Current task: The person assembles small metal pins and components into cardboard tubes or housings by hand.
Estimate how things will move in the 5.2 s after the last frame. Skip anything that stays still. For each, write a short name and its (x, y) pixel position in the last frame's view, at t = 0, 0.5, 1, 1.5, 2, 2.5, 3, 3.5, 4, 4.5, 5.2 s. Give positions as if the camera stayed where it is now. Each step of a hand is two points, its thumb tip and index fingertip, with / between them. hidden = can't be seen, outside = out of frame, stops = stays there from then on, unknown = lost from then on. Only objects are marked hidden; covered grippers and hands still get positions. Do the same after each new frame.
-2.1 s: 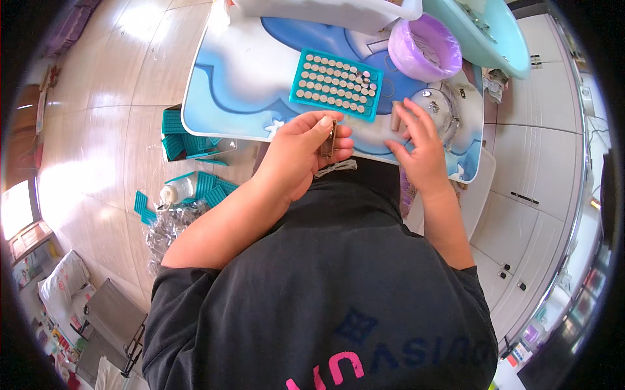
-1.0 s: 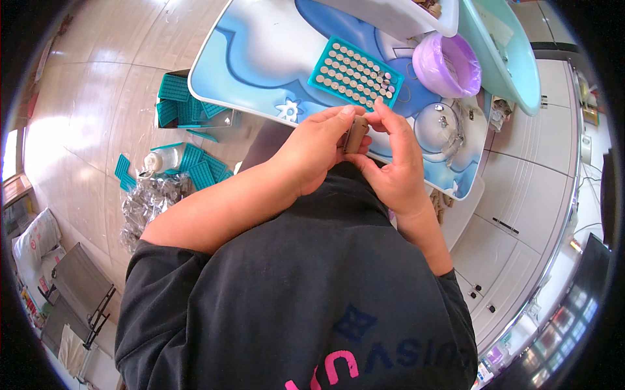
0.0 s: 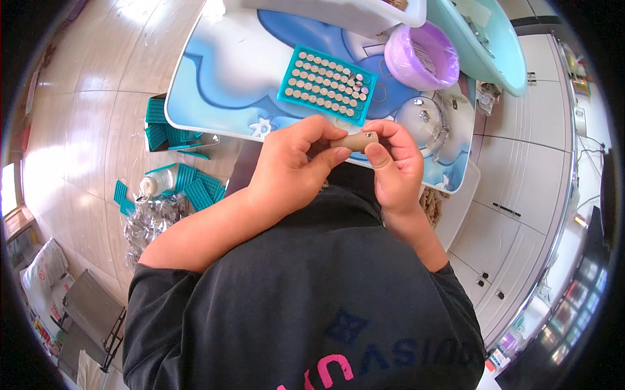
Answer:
brown cork-shaped housing base with wire: (352, 144) (341, 138) (332, 148) (329, 145) (332, 157) (333, 158) (337, 158) (343, 147) (505, 184) hidden hidden
brown rounded housing cover: (354, 141) (342, 136) (330, 147) (328, 144) (331, 156) (332, 157) (336, 157) (342, 145) (506, 183) hidden hidden
left hand: (343, 152)/(337, 142) (339, 128)/(351, 126) (332, 126)/(342, 127) (326, 125)/(340, 129) (330, 133)/(338, 133) (332, 135)/(342, 135) (336, 135)/(344, 139) (328, 125)/(338, 132) (317, 42)/(318, 18) (321, 7)/(312, 2) outside
right hand: (373, 144)/(368, 126) (428, 61)/(428, 56) (426, 46)/(424, 44) (364, 144)/(369, 140) (355, 156)/(357, 150) (357, 155)/(361, 149) (358, 155)/(362, 149) (340, 166)/(356, 142) (497, 188)/(503, 184) (440, 207)/(444, 206) (427, 145)/(431, 135)

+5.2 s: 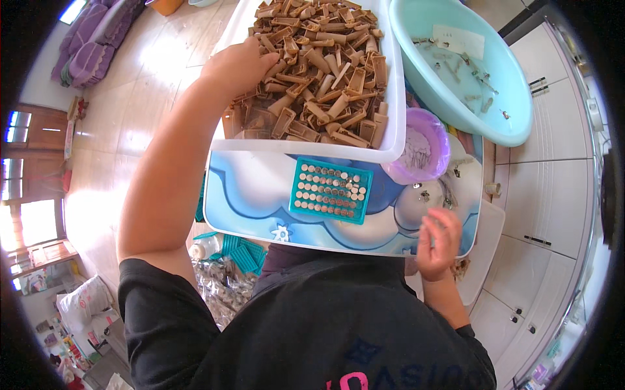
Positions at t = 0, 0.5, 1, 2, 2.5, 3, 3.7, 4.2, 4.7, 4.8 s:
left hand: (275, 55)/(253, 53) (294, 48)/(266, 50) (297, 28)/(283, 38) (317, 6)/(299, 4) (318, 24)/(305, 25) (311, 49)/(305, 45) (329, 33)/(324, 33) (305, 77)/(309, 71) (363, 50)/(354, 40) (359, 38)/(342, 25)
right hand: (427, 225)/(429, 218) (398, 228)/(400, 222) (397, 227)/(399, 221) (327, 165)/(339, 136) (329, 162)/(337, 137) (329, 161)/(336, 139) (330, 162)/(339, 140) (334, 156)/(337, 134) (334, 163)/(338, 140) (336, 181)/(340, 158)

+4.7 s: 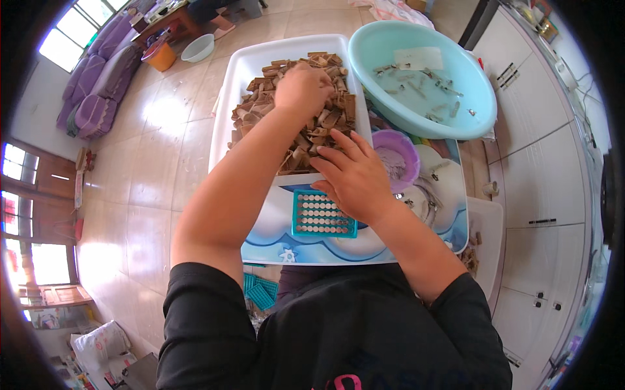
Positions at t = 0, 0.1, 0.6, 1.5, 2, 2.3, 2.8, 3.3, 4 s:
bundled LED wire with metal contact: hidden hidden hidden (447, 218) (367, 286) (358, 283) (346, 281) (348, 288) (339, 280)
left hand: (331, 88)/(323, 81) (324, 79)/(310, 71) (334, 243)/(334, 233) (362, 248)/(363, 248) (360, 246)/(364, 242) (348, 243)/(351, 243) (349, 247)/(351, 250) (320, 228)/(343, 236) (324, 236)/(345, 227)
right hand: (320, 183)/(319, 164) (322, 196)/(321, 177) (415, 226)/(418, 221) (470, 194)/(468, 187) (374, 249)/(359, 251) (366, 248)/(354, 249) (361, 250)/(364, 247) (362, 246)/(364, 244) (348, 247)/(350, 244)

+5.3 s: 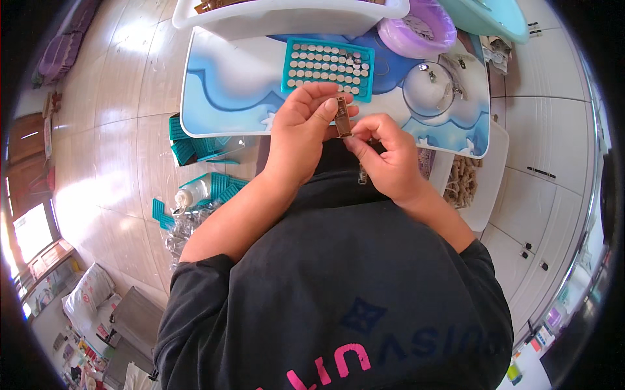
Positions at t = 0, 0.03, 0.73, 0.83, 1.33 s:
open brown housing base: (342, 116) (342, 116) (334, 120) (331, 119) (329, 122)
bundled LED wire with metal contact: (362, 172) (360, 172) (345, 166) (343, 163) (336, 157)
left hand: (332, 98)/(334, 87) (332, 98)/(334, 87) (323, 101)/(333, 95) stops
right hand: (350, 141)/(358, 131) (349, 142)/(356, 131) (344, 138)/(342, 119) (344, 138)/(341, 119) (362, 96)/(364, 91)

